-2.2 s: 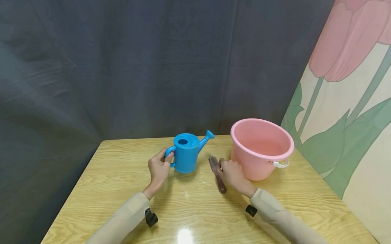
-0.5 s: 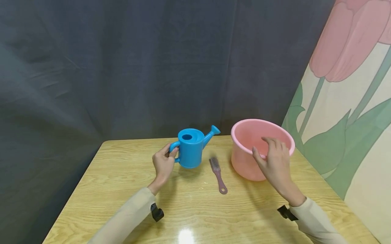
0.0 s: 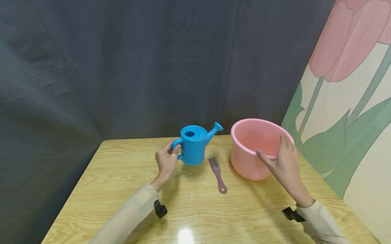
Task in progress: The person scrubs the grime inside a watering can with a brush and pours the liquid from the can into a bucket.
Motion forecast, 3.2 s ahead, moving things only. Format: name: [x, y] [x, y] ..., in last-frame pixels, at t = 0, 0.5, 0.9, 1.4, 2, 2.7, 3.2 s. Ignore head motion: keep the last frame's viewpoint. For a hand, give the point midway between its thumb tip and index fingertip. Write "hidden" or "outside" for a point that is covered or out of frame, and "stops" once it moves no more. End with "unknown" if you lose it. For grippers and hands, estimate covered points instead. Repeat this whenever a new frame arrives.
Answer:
blue plastic watering can: [194, 145] [198, 143] [201, 138] [209, 132] [216, 131] [220, 130] [222, 128]
left hand: [184, 143] [189, 141] [193, 136] [201, 130] [209, 128] [214, 127] [218, 127]
right hand: [273, 142] [276, 148] [276, 149] [275, 151] [277, 149] [282, 148] [280, 148]

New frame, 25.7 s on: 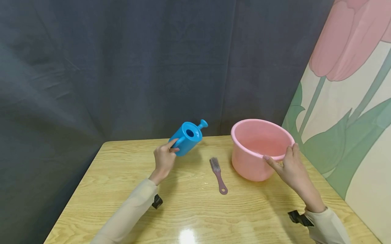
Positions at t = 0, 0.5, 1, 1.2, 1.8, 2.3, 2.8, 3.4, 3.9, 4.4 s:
blue plastic watering can: [186, 138] [179, 142] [171, 146] [166, 147] [158, 150] [149, 154] [141, 159] [137, 163] [136, 165] [134, 166]
left hand: [180, 143] [175, 146] [166, 150] [162, 152] [154, 157] [147, 161] [139, 168] [134, 171] [134, 175] [130, 177]

